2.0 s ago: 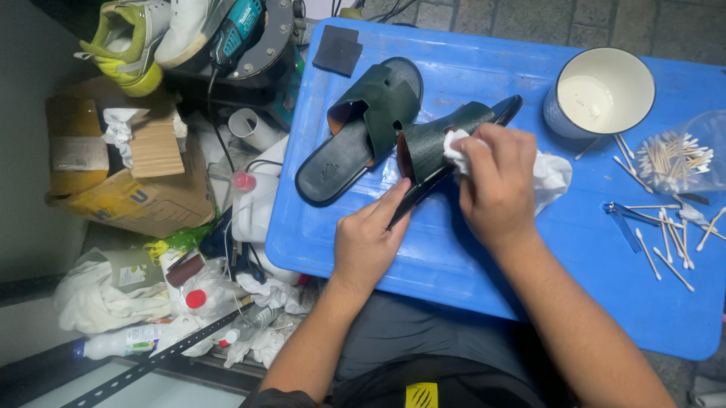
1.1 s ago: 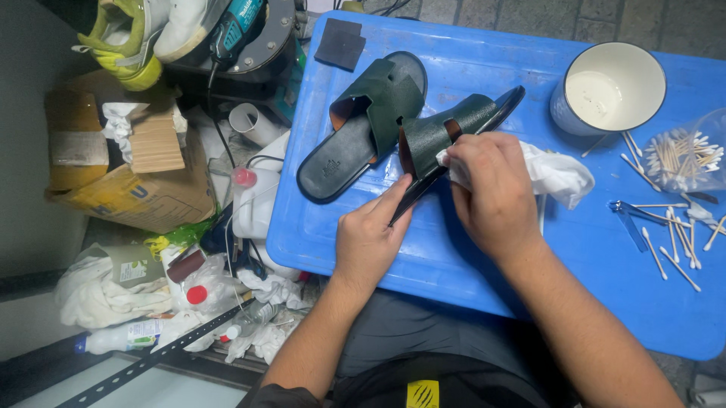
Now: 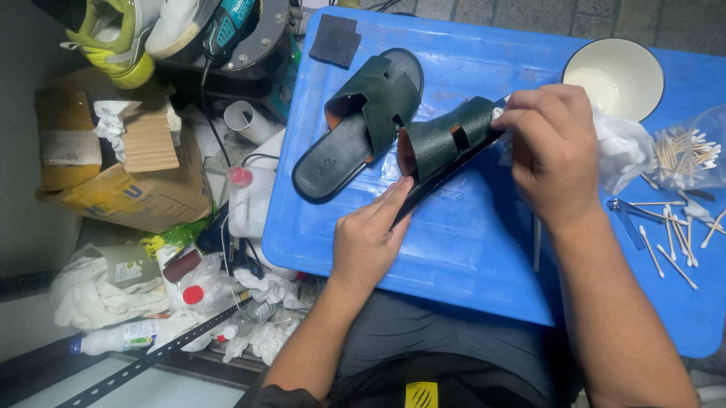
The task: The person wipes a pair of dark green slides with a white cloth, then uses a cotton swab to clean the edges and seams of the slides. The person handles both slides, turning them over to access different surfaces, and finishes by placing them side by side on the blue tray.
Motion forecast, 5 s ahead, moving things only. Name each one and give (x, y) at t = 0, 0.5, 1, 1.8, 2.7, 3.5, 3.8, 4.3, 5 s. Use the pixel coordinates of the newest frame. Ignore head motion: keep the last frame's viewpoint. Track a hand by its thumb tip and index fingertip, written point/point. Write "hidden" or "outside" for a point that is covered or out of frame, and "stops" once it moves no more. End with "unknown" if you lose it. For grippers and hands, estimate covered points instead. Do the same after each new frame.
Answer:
dark green slide sandal: (448, 147) (446, 149) (448, 146) (437, 185) (435, 174) (437, 172) (443, 173) (440, 175) (448, 174)
white cloth: (613, 147) (577, 162) (565, 175) (526, 186) (476, 227) (515, 227) (548, 219) (460, 236) (520, 189)
white-handled toothbrush: (537, 227) (537, 227) (537, 227) (537, 227) (537, 227) (537, 227) (564, 158) (542, 174) (577, 203)
left hand: (409, 214)/(410, 178) (409, 214)/(410, 177) (412, 215)/(411, 177) (439, 247)/(428, 203) (424, 179)/(445, 175) (452, 200)/(452, 165) (443, 207)/(442, 198) (439, 258)/(438, 229) (424, 209)/(430, 185)
right hand: (511, 132)/(502, 126) (501, 137)/(490, 127) (492, 131)/(492, 129) (464, 168)/(471, 136) (434, 232)/(448, 186) (534, 205)/(530, 190) (582, 207)/(589, 193) (508, 254)/(514, 209) (511, 215)/(539, 168)

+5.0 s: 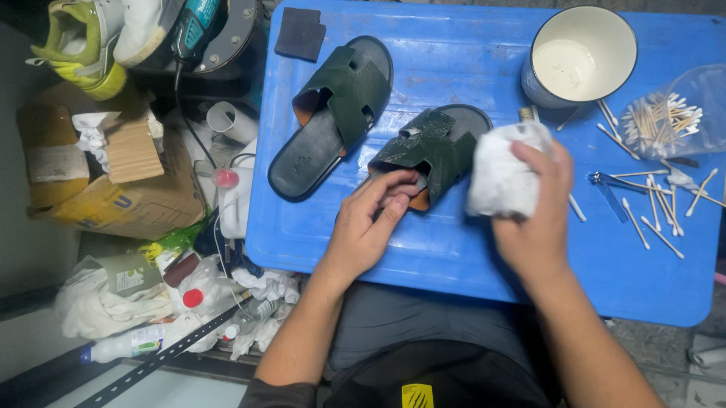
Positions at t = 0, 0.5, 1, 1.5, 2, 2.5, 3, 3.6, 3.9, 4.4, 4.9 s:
dark green slide sandal: (424, 161) (410, 152) (408, 147) (405, 144) (402, 151) (426, 165) (431, 192) (431, 195) (434, 191) (435, 199) (430, 213)
white cloth: (505, 170) (465, 193) (441, 215) (429, 178) (439, 140) (439, 203) (449, 167) (441, 183) (435, 178) (461, 161) (456, 165)
left hand: (404, 199)/(411, 173) (382, 172)/(419, 159) (356, 162)/(412, 149) (348, 173)/(403, 144) (344, 178)/(404, 144) (359, 189)/(424, 162) (358, 182)/(434, 169) (353, 185)/(438, 175) (351, 190)/(437, 180) (421, 213)/(440, 203) (421, 252)/(392, 203)
right hand: (498, 197)/(521, 147) (464, 205)/(473, 172) (443, 233)/(434, 215) (411, 227)/(408, 201) (444, 131)/(439, 109) (446, 190)/(446, 175) (444, 136)/(451, 129) (428, 165)/(429, 148) (428, 156)/(433, 143) (453, 162)/(470, 142) (454, 172)/(452, 152)

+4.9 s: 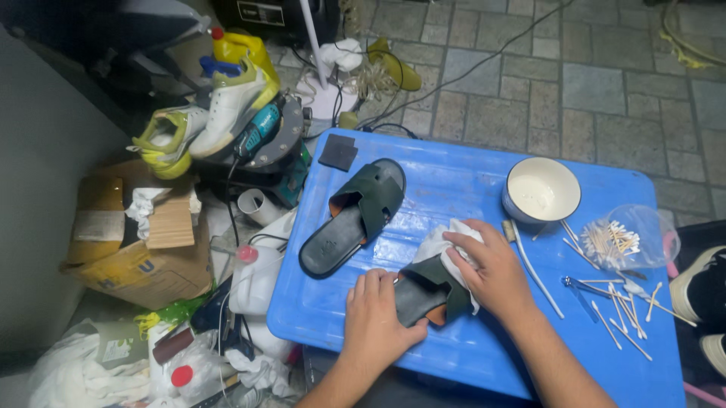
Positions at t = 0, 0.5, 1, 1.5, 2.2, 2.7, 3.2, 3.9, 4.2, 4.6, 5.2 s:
dark green slide sandal: (431, 286) (418, 255) (415, 228) (422, 226) (419, 231) (422, 233) (421, 229) (425, 237) (423, 228) (428, 228) (419, 220)
white cloth: (451, 247) (438, 238) (418, 228) (402, 238) (419, 224) (430, 211) (431, 219) (468, 213) (437, 215) (424, 229) (453, 206)
left hand: (422, 322)/(398, 276) (392, 271)/(381, 234) (392, 264)/(384, 239) (389, 264)/(389, 250) (400, 268)/(396, 246) (403, 271)/(397, 242) (402, 269)/(395, 246) (404, 274)/(393, 245) (401, 273)/(393, 246) (405, 274)/(397, 247) (406, 254)/(398, 231)
right hand: (450, 253)/(448, 236) (440, 240)/(437, 224) (415, 287)/(395, 247) (403, 276)/(392, 254) (421, 250)/(429, 234) (423, 234)/(421, 221) (419, 244)/(413, 229) (466, 197)/(469, 188) (414, 253)/(407, 235) (415, 248)/(409, 227) (464, 215)/(469, 198)

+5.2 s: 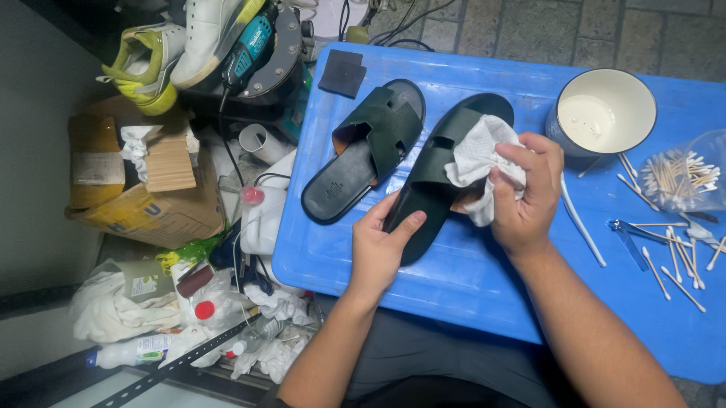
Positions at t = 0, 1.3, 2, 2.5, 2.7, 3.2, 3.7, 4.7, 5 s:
dark green slide sandal: (440, 176) (431, 176) (416, 145) (456, 187) (458, 159) (457, 161) (466, 172) (475, 163) (474, 162)
white cloth: (482, 161) (491, 182) (457, 219) (553, 167) (476, 188) (460, 228) (502, 238) (511, 284) (507, 258)
left hand: (423, 214)/(415, 187) (400, 224)/(384, 193) (367, 195)/(384, 178) (400, 219)/(418, 205) (413, 212)/(422, 194) (427, 223)/(439, 206) (468, 224)/(458, 201) (484, 187)/(478, 201) (486, 188)/(477, 200)
right hand: (495, 172)/(504, 152) (499, 160)/(511, 151) (466, 206)/(480, 193) (550, 162)/(590, 140) (466, 199)/(489, 163) (461, 242)/(465, 223) (504, 233)/(493, 225) (493, 276)/(499, 262) (492, 237)/(497, 234)

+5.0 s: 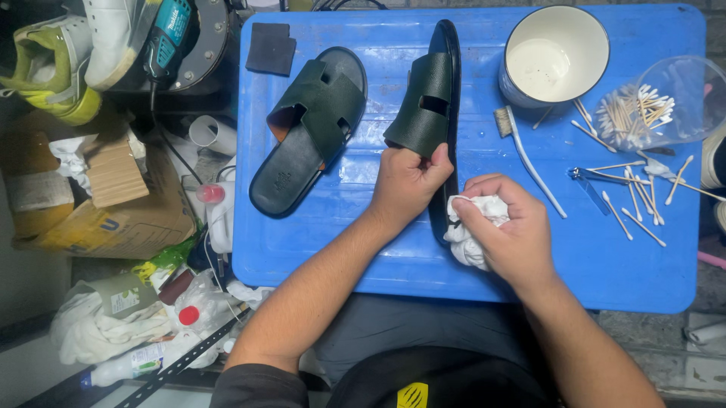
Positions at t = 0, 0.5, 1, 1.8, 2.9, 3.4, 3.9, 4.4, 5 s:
dark green slide sandal: (431, 125) (431, 126) (429, 127) (429, 129) (455, 150) (477, 169) (457, 181) (448, 173) (403, 186)
white cloth: (474, 227) (471, 236) (467, 266) (475, 267) (454, 254) stops
left hand: (448, 151)/(441, 165) (446, 152)/(439, 164) (445, 153)/(436, 167) (430, 154)/(425, 172) (476, 118)/(456, 149) (480, 181)/(484, 170) (440, 209)/(468, 187) (436, 199)/(463, 180) (432, 220)/(464, 188)
right hand: (459, 205)/(465, 200) (457, 213)/(466, 215) (454, 250)/(463, 249) (466, 255)/(467, 244) (447, 272)/(518, 200) (483, 231)/(523, 165) (486, 247)/(507, 171) (495, 243)/(546, 174) (530, 240)/(530, 201)

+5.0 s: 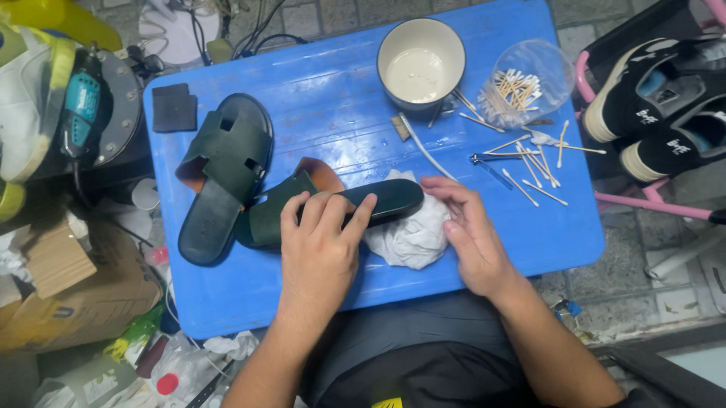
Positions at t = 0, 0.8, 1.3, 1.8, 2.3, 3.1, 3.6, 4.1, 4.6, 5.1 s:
dark green slide sandal: (323, 206) (308, 226) stops
white cloth: (408, 229) (408, 229) (488, 335) (497, 349) (436, 210) (419, 251) (415, 255) (403, 264) (409, 262) (372, 314)
thin dark metal tool: (540, 122) (544, 129) (543, 144) (545, 166) hidden hidden hidden hidden (400, 218) (417, 197)
left hand: (351, 232)/(370, 196) (353, 237)/(347, 192) (457, 298)/(498, 291) (486, 354)/(511, 347) (418, 211)/(404, 177) (406, 230)/(394, 215) (394, 222)/(388, 225) (379, 226)/(377, 229) (382, 230)/(373, 235) (341, 296)/(331, 298)
right hand: (447, 229)/(438, 194) (553, 136)/(558, 122) (562, 153)/(564, 151) (571, 167)/(573, 176) (476, 221)/(472, 214) (464, 204)/(440, 202) (437, 203)/(433, 190) (400, 241)/(398, 225) (394, 223)/(391, 216) (429, 186)/(424, 186)

